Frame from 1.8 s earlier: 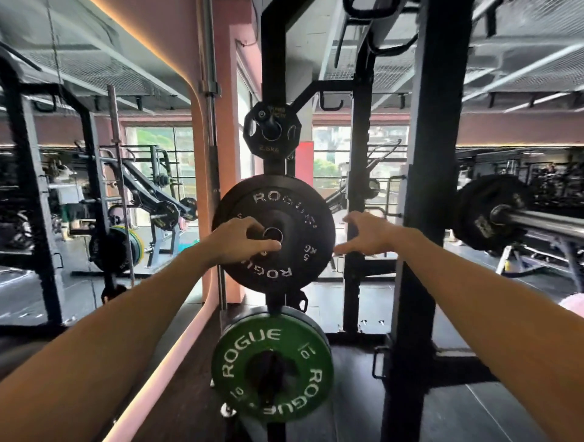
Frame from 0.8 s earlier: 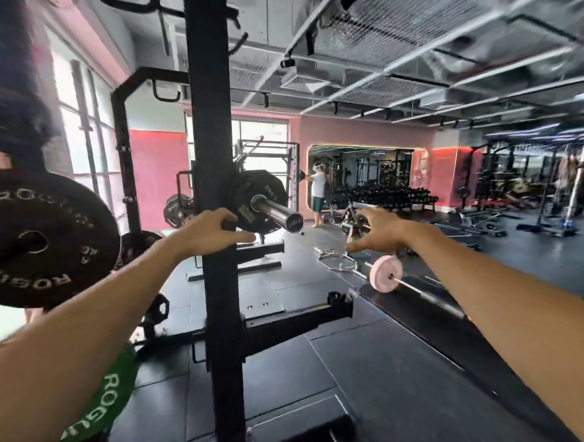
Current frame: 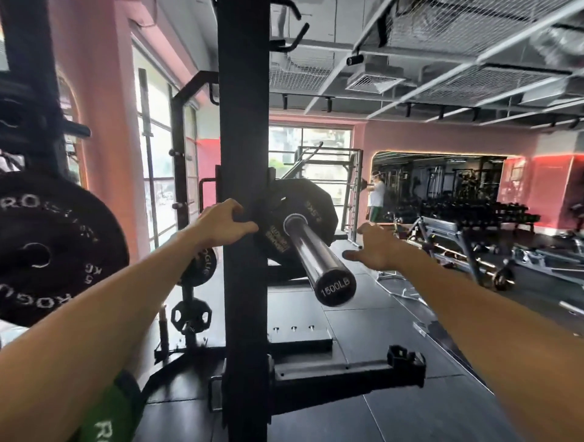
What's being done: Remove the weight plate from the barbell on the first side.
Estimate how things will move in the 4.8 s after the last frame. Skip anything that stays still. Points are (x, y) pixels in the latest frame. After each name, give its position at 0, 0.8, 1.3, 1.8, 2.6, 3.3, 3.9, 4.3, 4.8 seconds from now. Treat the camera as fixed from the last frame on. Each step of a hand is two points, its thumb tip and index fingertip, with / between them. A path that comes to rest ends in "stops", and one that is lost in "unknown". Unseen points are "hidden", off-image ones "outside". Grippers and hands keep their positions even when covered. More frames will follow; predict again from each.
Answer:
black 2.5 kg Hammer Strength plate: (296, 223) (295, 221) (300, 228) (315, 259) outside outside outside outside (13, 99)
left hand: (258, 224)/(243, 208) (272, 208)/(266, 197) (271, 224)/(267, 216) (271, 243)/(266, 240) outside unknown
right hand: (343, 252)/(360, 232) (316, 240)/(330, 218) (331, 229)/(334, 216) (369, 253)/(367, 235) outside outside outside outside outside

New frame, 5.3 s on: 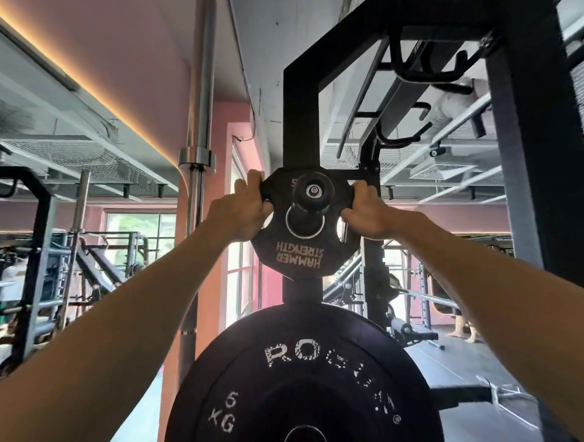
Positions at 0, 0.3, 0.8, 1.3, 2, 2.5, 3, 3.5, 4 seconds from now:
left hand: (270, 200)/(258, 189) (270, 202)/(260, 194) (291, 304)/(270, 285) outside unknown
right hand: (342, 212)/(347, 193) (342, 212)/(347, 191) (351, 293)/(367, 270) outside unknown

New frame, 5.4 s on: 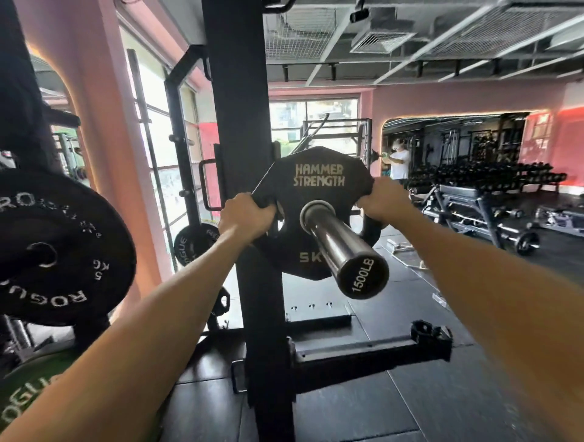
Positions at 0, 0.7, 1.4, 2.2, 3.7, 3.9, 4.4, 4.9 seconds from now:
black 5 kg Hammer Strength plate: (316, 214) (346, 255) (198, 343) outside (10, 270) (26, 262) (42, 255) (37, 256)
left hand: (273, 199)/(263, 212) (272, 225)/(240, 224) outside outside outside outside outside outside
right hand: (364, 202)/(368, 201) (424, 239)/(428, 237) (342, 322)/(350, 306) outside (35, 260)/(64, 253) (53, 252)/(84, 232) (64, 253)/(84, 233) outside/(26, 235)

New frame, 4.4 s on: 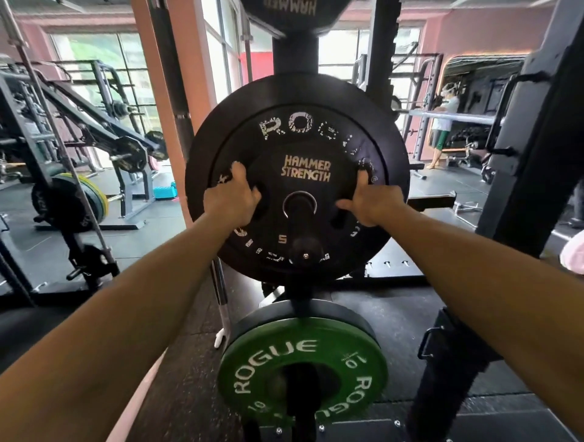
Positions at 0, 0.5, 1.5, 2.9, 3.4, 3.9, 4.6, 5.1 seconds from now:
left hand: (257, 186)/(236, 162) (277, 200)/(256, 180) unknown
right hand: (345, 202)/(354, 176) (354, 207)/(370, 175) unknown

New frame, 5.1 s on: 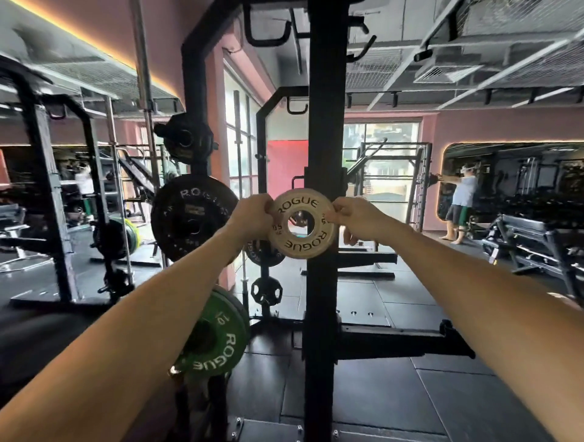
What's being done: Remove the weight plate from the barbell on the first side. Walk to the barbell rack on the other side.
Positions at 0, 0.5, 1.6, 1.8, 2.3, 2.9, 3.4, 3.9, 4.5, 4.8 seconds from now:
small white 0.5 kg Rogue plate: (301, 223) (123, 211) (128, 144) (140, 137) (163, 132) (179, 138) (174, 138) hidden hidden hidden
left hand: (275, 216)/(273, 213) (95, 205)/(96, 201) (115, 134)/(116, 133) (127, 128)/(129, 127) (153, 122)/(154, 123) (170, 126)/(166, 124) (202, 178)/(204, 176) (250, 275)/(256, 272) outside outside
right hand: (326, 215)/(329, 218) (144, 202)/(157, 204) (145, 139)/(152, 143) (155, 133)/(163, 136) (175, 128)/(181, 131) (191, 134)/(199, 144) (215, 170)/(226, 169) (267, 276)/(286, 280) outside outside

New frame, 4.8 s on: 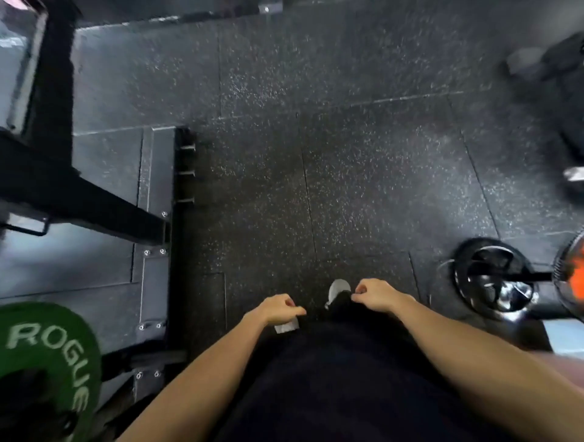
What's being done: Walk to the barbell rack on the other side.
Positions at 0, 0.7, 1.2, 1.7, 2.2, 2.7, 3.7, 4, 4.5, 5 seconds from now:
left hand: (306, 311)/(294, 311) (330, 164)/(319, 172) (306, 76)/(300, 88) (260, 15)/(256, 31) outside outside outside outside outside outside
right hand: (352, 297)/(357, 298) (387, 155)/(392, 164) (358, 69)/(363, 79) outside outside outside outside outside outside outside

